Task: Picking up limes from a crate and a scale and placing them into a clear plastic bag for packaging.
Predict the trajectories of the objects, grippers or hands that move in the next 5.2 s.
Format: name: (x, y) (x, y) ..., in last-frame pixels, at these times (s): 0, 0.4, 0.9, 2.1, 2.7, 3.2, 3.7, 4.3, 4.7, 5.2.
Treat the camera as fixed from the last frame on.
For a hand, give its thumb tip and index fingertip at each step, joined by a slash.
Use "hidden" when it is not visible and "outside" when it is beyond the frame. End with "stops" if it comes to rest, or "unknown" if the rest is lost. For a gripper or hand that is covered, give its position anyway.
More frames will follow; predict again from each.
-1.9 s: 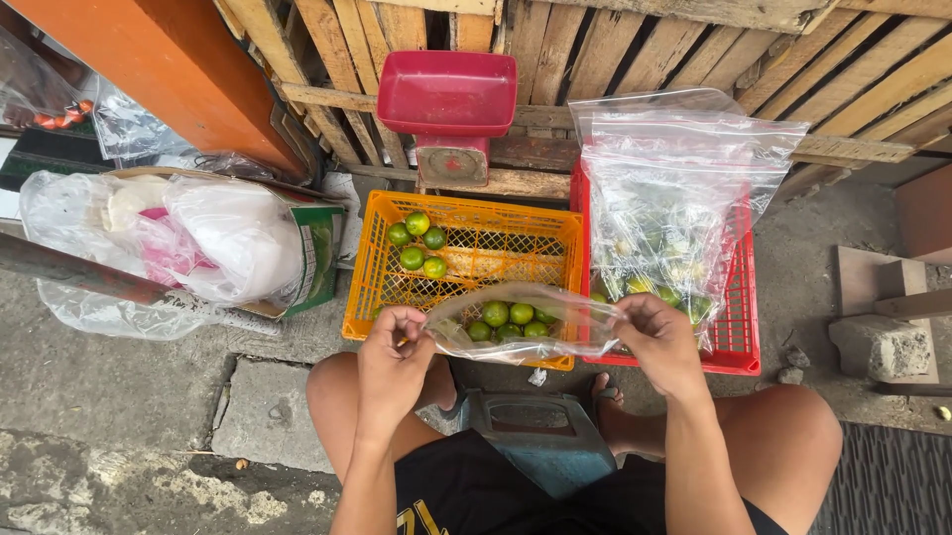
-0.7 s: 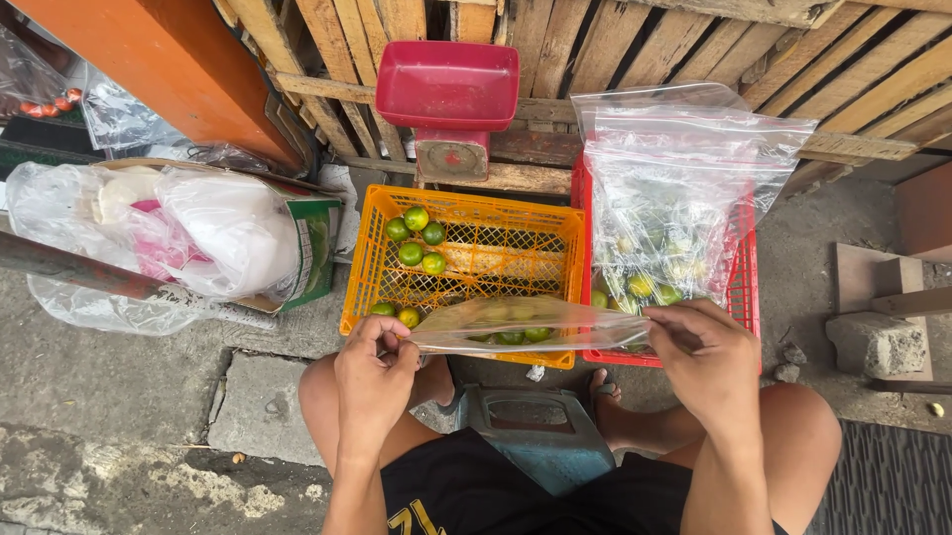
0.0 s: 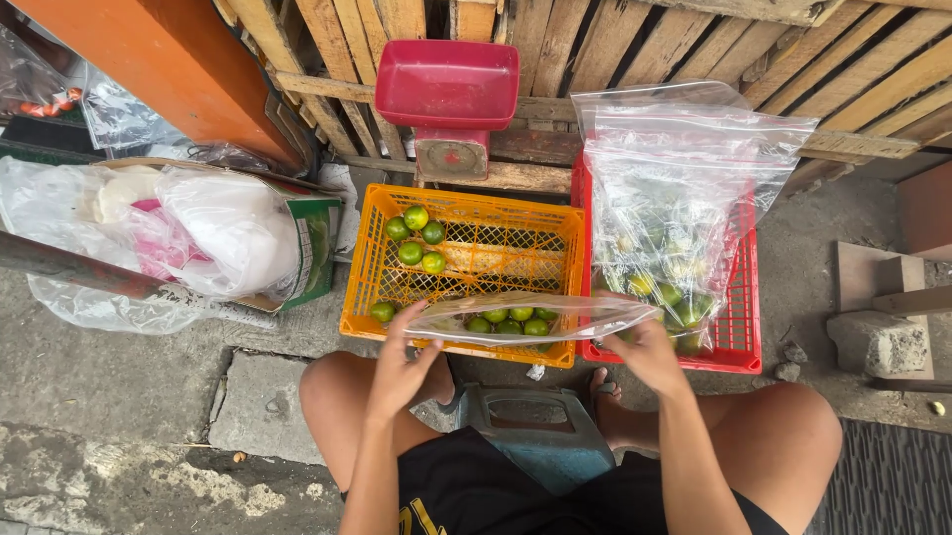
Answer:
clear zip bag filled with limes: (524, 321) (516, 297) (507, 279) (733, 273) (680, 266) (669, 280) (663, 260) stops
left hand: (438, 344)/(424, 300) (425, 301)/(443, 311) (438, 302)/(447, 303) (631, 271)/(638, 288) (682, 324)/(669, 286) (675, 303)/(662, 276) (535, 303)/(536, 283) (442, 279)/(445, 265) (446, 270)/(449, 258) (424, 292)/(422, 281)
right hand: (596, 336)/(597, 306) (590, 301)/(592, 296) (556, 298)/(550, 300) (787, 295)/(781, 308) (722, 275)/(771, 255) (670, 292)/(686, 269) (635, 259)/(671, 214) (622, 219)/(638, 202) (583, 27)/(582, 34) (472, 219)/(476, 221)

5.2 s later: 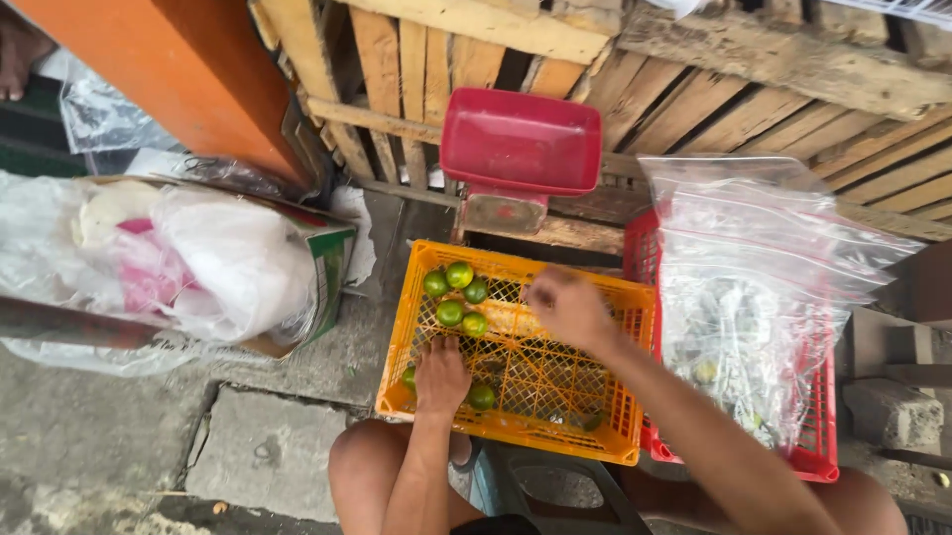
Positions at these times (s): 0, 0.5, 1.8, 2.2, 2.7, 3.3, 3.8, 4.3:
green lime: (482, 397) (478, 372) (497, 169) stops
yellow lime: hidden hidden hidden (484, 340) (545, 154) (526, 167) stops
yellow-green lime: (409, 377) (409, 377) (409, 377) (409, 377) hidden hidden (488, 358) (549, 239)
left hand: (456, 357)/(452, 344) (458, 360)/(456, 343) (437, 384)/(441, 378) (480, 348)/(480, 355) (447, 374)/(435, 358) (461, 376)/(437, 359) (482, 347)/(479, 352) (464, 346)/(471, 346)
right hand: (526, 293)/(531, 296) (472, 382)/(472, 377) (470, 375)/(455, 354) (484, 351)/(469, 331) (534, 172)/(545, 142) (500, 297)/(494, 287) (471, 369)/(475, 344) (527, 249)/(551, 220)

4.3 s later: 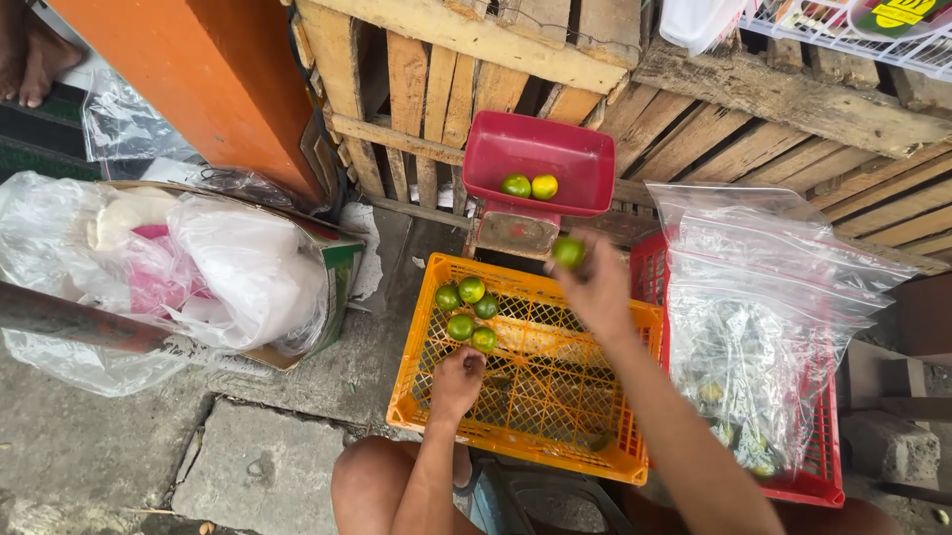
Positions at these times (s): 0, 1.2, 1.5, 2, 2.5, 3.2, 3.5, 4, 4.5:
yellow-green lime: (567, 253) (571, 187) stops
light green lime: (483, 339) (483, 339) (481, 341) (554, 168) (502, 156) stops
green lime: (460, 327) (460, 327) (460, 327) (460, 327) (460, 327) (492, 315) (557, 164) (535, 157) (535, 157)
left hand: (475, 358)/(481, 359) (461, 349)/(457, 334) (461, 349)/(454, 334) (460, 347)/(455, 334) (459, 352)/(453, 338) stops
right hand: (545, 261)/(569, 234) (500, 354)/(493, 329) (477, 359)/(480, 330) (561, 177)/(567, 152) (499, 317)/(485, 301) (497, 328)/(483, 302) (552, 177)/(561, 145) (557, 164)/(549, 157) (491, 339)/(481, 319)

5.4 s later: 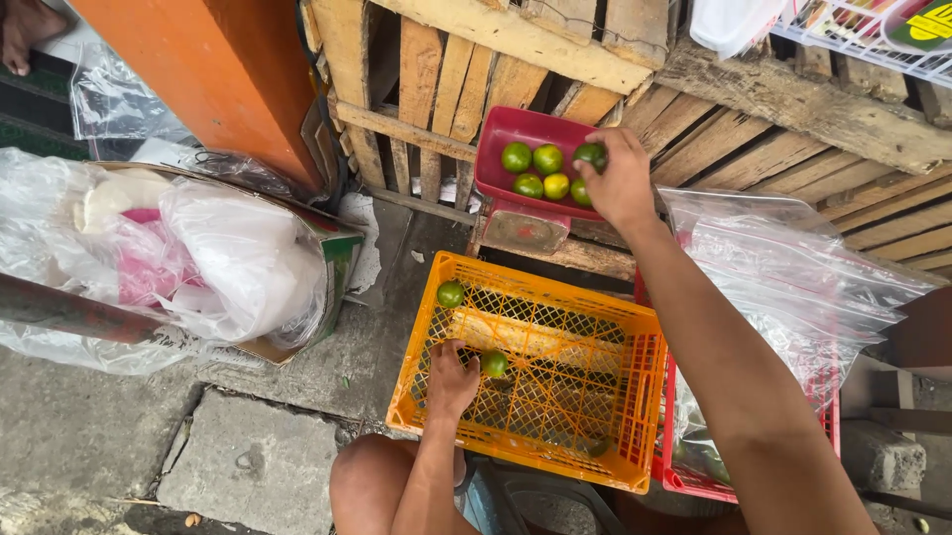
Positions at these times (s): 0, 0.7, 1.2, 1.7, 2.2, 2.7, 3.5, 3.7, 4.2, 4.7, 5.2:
dark green lime: (591, 156) (580, 173) stops
green lime with yellow patch: (494, 364) (487, 414) (525, 285) (570, 145) stops
green lime: (449, 294) (449, 294) (449, 294) (449, 294) (449, 294) (451, 288) (580, 173) (580, 173) (575, 187) (533, 137) (533, 137)
right hand: (580, 165)/(589, 142) (486, 414)/(477, 398) (524, 300)/(512, 270) (612, 174)/(611, 158) (459, 345)/(447, 312) (448, 322)/(436, 296) (591, 215)/(606, 174) (597, 216)/(612, 178) (557, 195)/(577, 171) (558, 141)/(565, 125) (611, 196)/(612, 185)

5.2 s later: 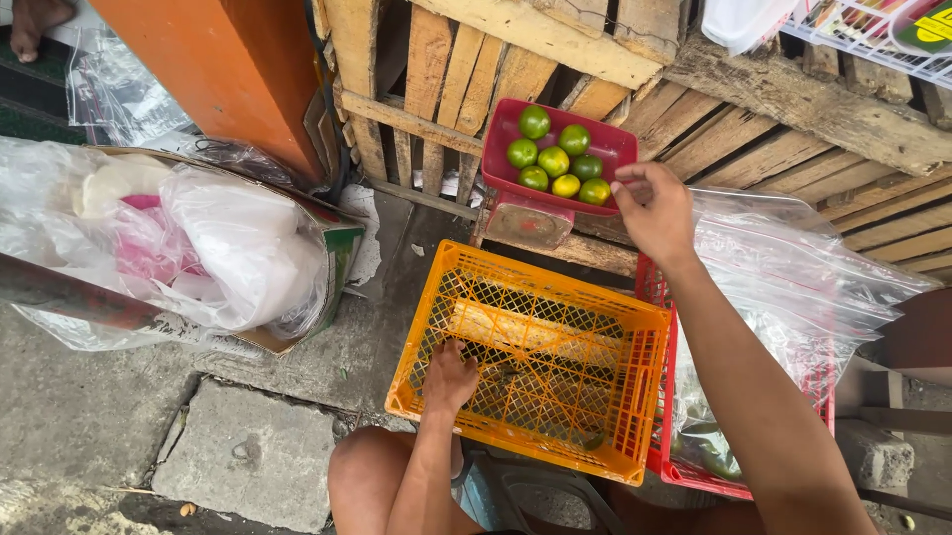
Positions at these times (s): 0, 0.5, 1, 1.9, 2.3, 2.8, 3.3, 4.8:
left hand: (472, 358)/(459, 346) (485, 358)/(474, 344) (485, 357)/(477, 344) (487, 361)/(478, 348) (485, 363)/(477, 349) stops
right hand: (616, 189)/(617, 178) (764, 141)/(764, 137) (787, 18)/(799, 45) (827, 9)/outside outside/(794, 21) (802, 25)/(787, 7) (768, 25)/(785, 8) (696, 122)/(689, 120)

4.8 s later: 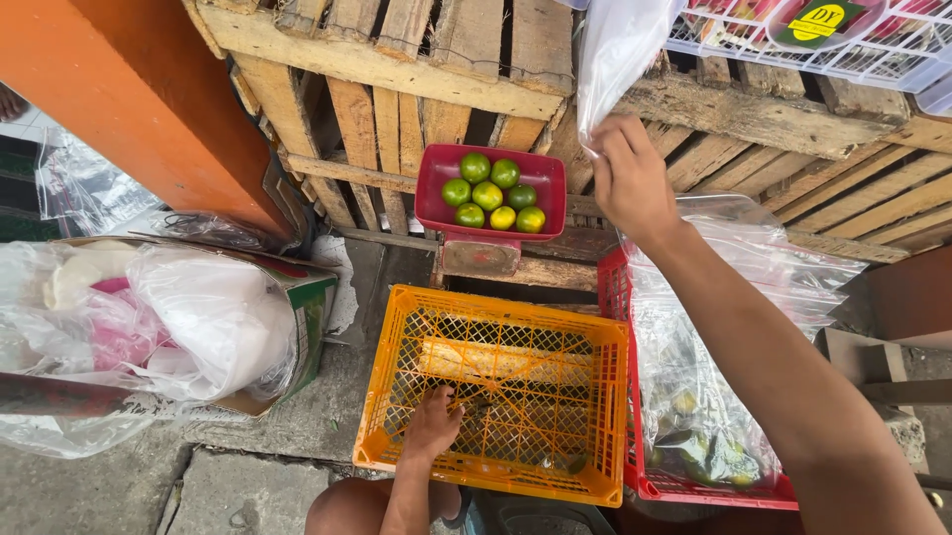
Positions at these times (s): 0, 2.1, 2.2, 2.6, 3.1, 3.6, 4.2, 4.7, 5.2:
empty clear zip bag: (622, 59) hidden (884, 303) outside (708, 529) (618, 472) (607, 474) (603, 468) (587, 433)
left hand: (462, 405)/(453, 390) (618, 179)/(667, 128) (609, 248)/(615, 187) (676, 524)/(660, 468) outside/(594, 508) (548, 491)/(549, 489) (583, 519)/outside (575, 517)/(573, 523) (593, 522)/(585, 512)

